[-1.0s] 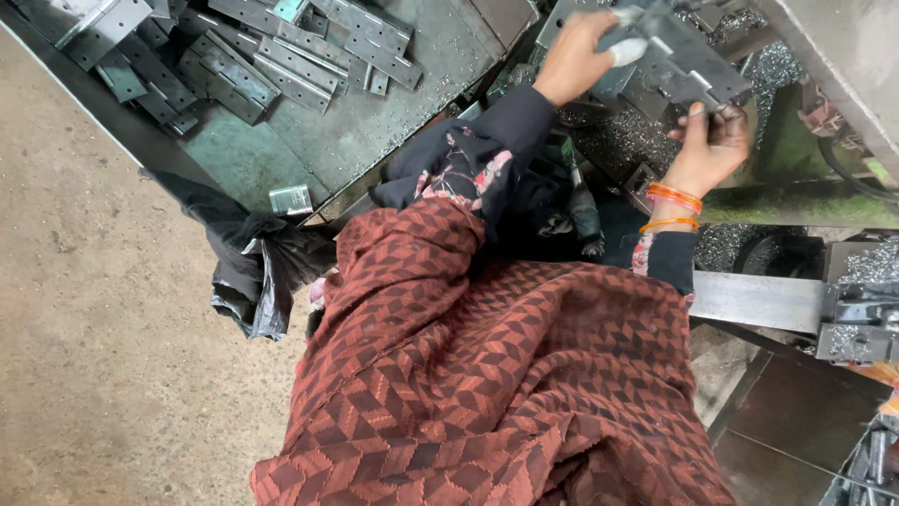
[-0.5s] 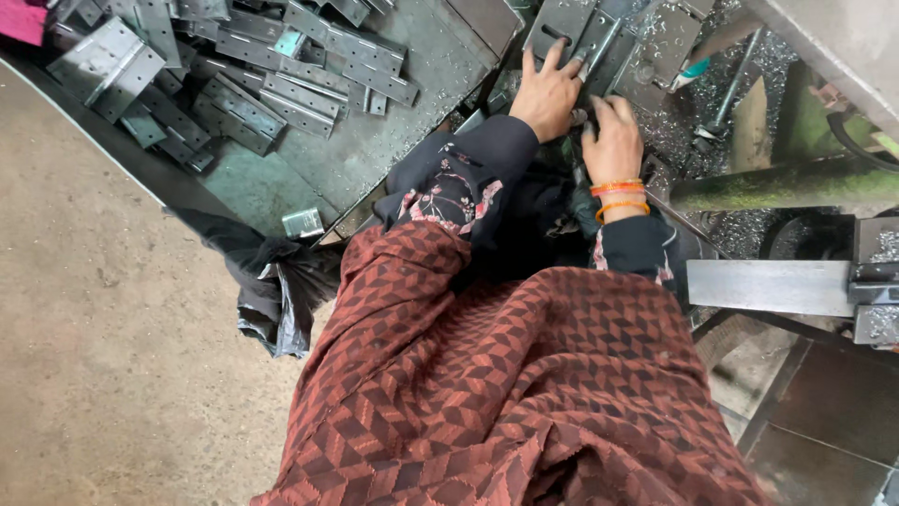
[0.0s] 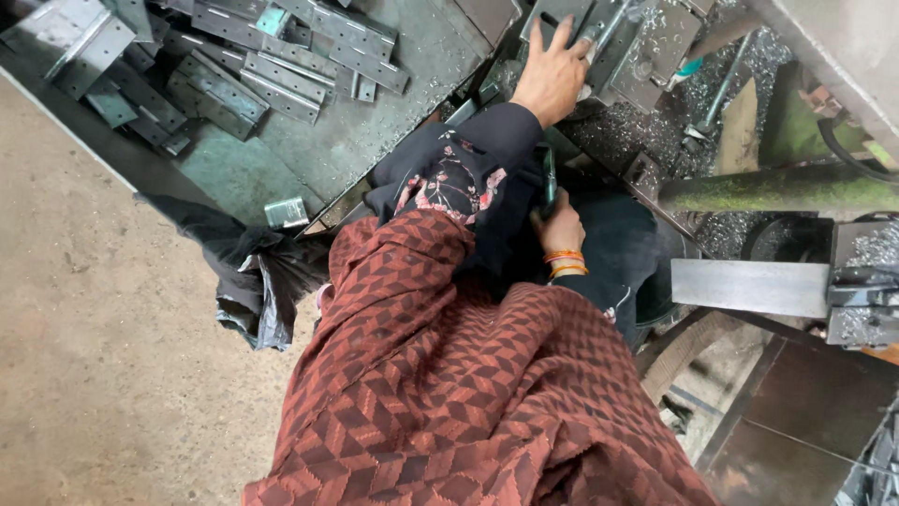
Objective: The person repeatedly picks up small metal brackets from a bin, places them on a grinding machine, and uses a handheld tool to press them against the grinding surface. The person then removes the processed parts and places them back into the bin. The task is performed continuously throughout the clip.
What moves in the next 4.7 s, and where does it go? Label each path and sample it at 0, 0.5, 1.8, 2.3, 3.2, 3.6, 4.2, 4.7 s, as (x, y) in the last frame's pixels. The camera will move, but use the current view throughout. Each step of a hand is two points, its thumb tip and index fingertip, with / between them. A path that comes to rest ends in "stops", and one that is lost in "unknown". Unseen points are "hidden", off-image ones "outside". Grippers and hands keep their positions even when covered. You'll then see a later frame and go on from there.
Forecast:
steel hinge with holes: (218, 94) (218, 94) (218, 94) (218, 94) hidden hidden (234, 113) (459, 21)
bent metal lever handle: (549, 186) (570, 172) (567, 173) (549, 179) (548, 179) (547, 174) (547, 168) (561, 167)
left hand: (576, 79)/(580, 58) (583, 60)/(580, 54) (587, 49)/(592, 33) (601, 56)/(592, 39) (423, 67)/(422, 44) (276, 112)/(259, 104) (285, 91)/(268, 83) (472, 37)/(460, 5)
right hand: (534, 209)/(558, 184) (555, 194)/(579, 167) (552, 195)/(578, 166) (536, 204)/(563, 177) (534, 199)/(559, 170) (541, 192)/(564, 170) (540, 194)/(563, 171) (545, 189)/(571, 165)

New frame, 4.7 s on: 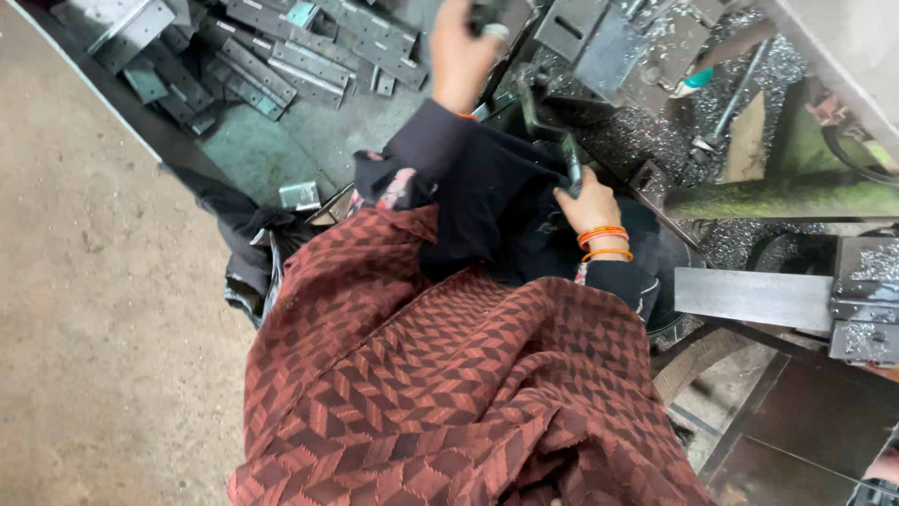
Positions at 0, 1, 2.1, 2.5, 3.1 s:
steel hinge with holes: (487, 14) (619, 55) (621, 45) (615, 50) (632, 27)
bent metal lever handle: (573, 167) (579, 170) (554, 187) (571, 172) (553, 184)
left hand: (496, 39)/(486, 8) (571, 94)/(595, 88) (589, 88)/(600, 59) (586, 77)/(583, 61) (598, 61)/(595, 49)
right hand: (556, 190)/(583, 168) (561, 187)/(590, 163) (531, 212)/(558, 189) (557, 191)/(583, 168) (536, 209)/(565, 183)

